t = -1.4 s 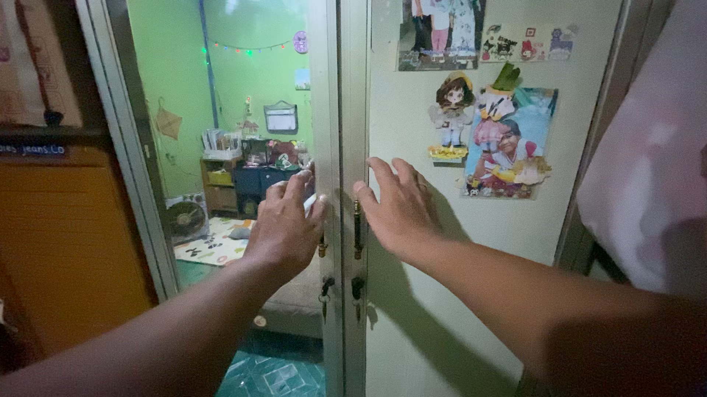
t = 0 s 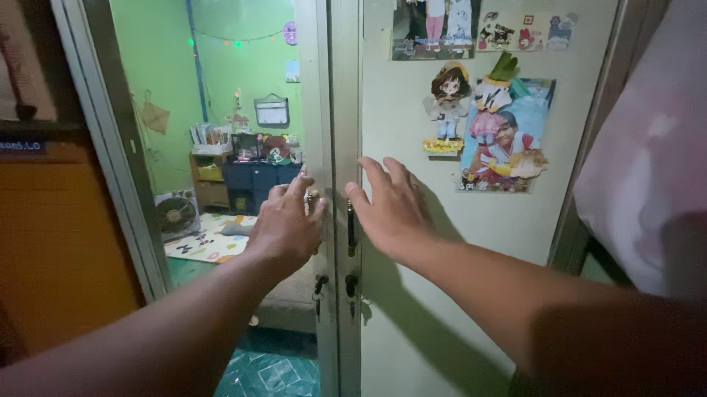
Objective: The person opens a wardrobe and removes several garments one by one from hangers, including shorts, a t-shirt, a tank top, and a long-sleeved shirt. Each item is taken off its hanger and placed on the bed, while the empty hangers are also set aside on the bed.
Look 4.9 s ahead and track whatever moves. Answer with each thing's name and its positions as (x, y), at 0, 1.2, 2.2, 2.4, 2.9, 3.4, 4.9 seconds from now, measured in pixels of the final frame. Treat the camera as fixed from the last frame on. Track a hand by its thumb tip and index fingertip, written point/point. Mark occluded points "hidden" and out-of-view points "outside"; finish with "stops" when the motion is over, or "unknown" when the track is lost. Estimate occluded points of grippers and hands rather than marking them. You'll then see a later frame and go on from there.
mirrored wardrobe door: (226, 176) (225, 181) (131, 196) (94, 227) outside outside outside
left hand: (322, 204)/(306, 179) (339, 228)/(334, 214) (241, 262)/(191, 215) (181, 294)/(110, 175) (57, 330)/(118, 239) (36, 350)/outside (148, 240)/(126, 214)
right hand: (353, 187)/(368, 161) (350, 193)/(365, 164) (281, 228)/(283, 191) (248, 238)/(250, 196) (206, 258)/(210, 215) (195, 259)/(204, 217) (227, 208)/(241, 180)

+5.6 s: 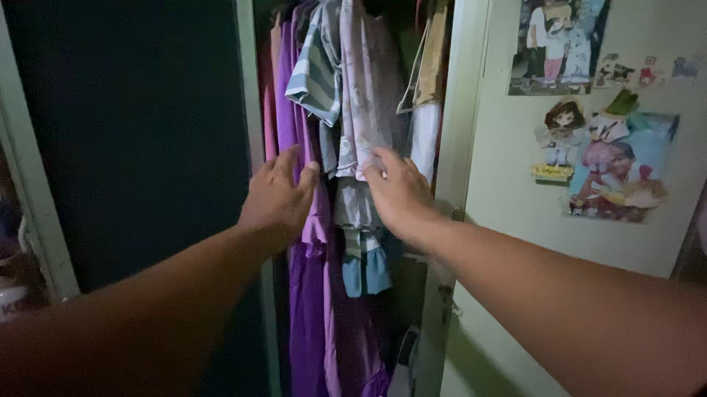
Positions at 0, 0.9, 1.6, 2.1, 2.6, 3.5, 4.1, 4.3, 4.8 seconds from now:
pink patterned shorts: (368, 94) (368, 94) (368, 94) (368, 94) (341, 65) (350, 66) (358, 60) (361, 56) (360, 67)
left hand: (314, 168)/(298, 152) (339, 96)/(320, 84) (354, 52)/(339, 44) (348, 22)/(337, 16) (357, 15)/(348, 6) (363, 15)/(358, 23) (364, 6)/(381, 14) (364, 6)/(384, 12) (354, 19)/(370, 24)
right hand: (367, 166)/(377, 151) (381, 85)/(384, 82) (381, 50)/(378, 52) (368, 29)/(363, 34) (373, 13)/(369, 4) (373, 16)/(361, 9) (375, 11)/(365, 4) (376, 9)/(364, 0) (378, 19)/(368, 12)

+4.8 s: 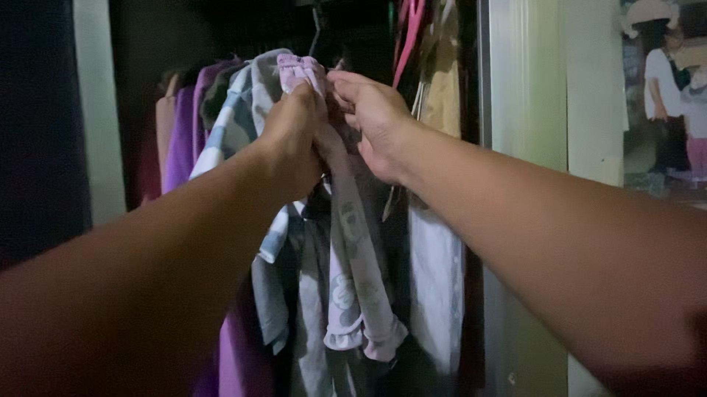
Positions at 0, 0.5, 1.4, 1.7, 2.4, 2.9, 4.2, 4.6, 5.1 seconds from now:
pink patterned shorts: (351, 215) (340, 248) outside outside hidden hidden hidden hidden hidden
gray plastic hanger: (317, 50) (307, 55) (209, 36) outside hidden hidden hidden hidden hidden
left hand: (305, 86)/(330, 96) (285, 101)/(305, 123) (83, 116)/(191, 157) outside/(80, 190) unknown
right hand: (344, 87)/(326, 79) (314, 95)/(293, 87) (181, 117)/(141, 109) (67, 152)/(63, 139) unknown

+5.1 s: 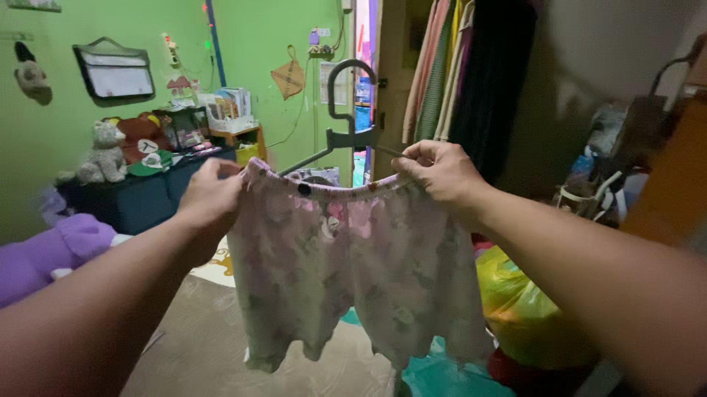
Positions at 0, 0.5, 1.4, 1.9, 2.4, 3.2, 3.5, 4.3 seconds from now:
pink patterned shorts: (353, 265) (291, 304) (213, 335) (228, 337) (233, 351) (318, 333) (316, 333) outside
gray plastic hanger: (353, 140) (250, 174) (107, 213) (141, 204) (140, 209) (122, 324) (121, 347) outside
left hand: (245, 172)/(239, 172) (238, 186)/(236, 189) (86, 237)/(89, 225) (104, 238)/(106, 230) (127, 238)/(132, 252) (119, 335)/(119, 346) (122, 356)/(118, 366) outside
right hand: (395, 162)/(398, 166) (319, 189)/(324, 191) (292, 223)/(288, 219) (305, 230)/(294, 224) (279, 234)/(270, 236) (318, 248)/(311, 244) (315, 254)/(308, 249) outside/(200, 376)

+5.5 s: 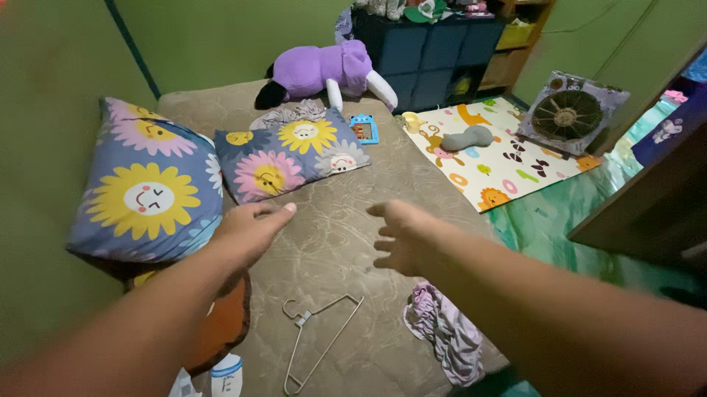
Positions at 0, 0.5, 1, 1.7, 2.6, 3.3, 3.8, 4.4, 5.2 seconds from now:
left hand: (293, 211)/(276, 214) (317, 172)/(314, 181) (371, 123)/(370, 140) (517, 77)/(505, 99) outside unknown
right hand: (370, 210)/(385, 218) (381, 156)/(370, 171) (446, 122)/(439, 134) (673, 107)/(651, 122) outside unknown

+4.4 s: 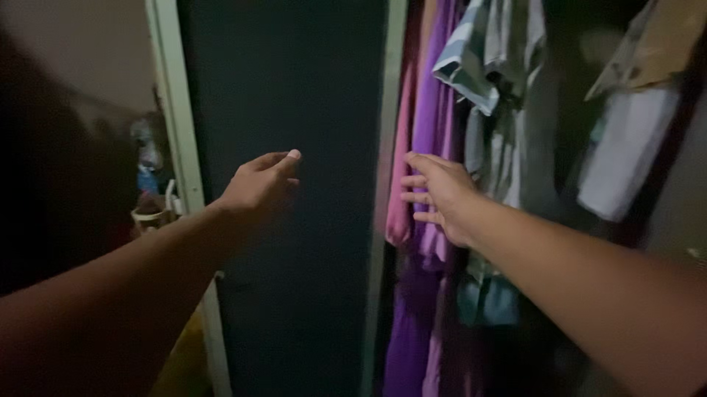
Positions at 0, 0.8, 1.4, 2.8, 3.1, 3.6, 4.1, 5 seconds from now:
gray t-shirt: (514, 50) (514, 50) (514, 50) (514, 50) (566, 12) (565, 9) (560, 12) (516, 58)
left hand: (293, 156)/(288, 160) (421, 92)/(413, 97) (491, 9)/(478, 6) outside outside outside outside outside
right hand: (410, 154)/(408, 158) (526, 103)/(521, 105) (574, 21)/(574, 24) outside outside outside outside outside

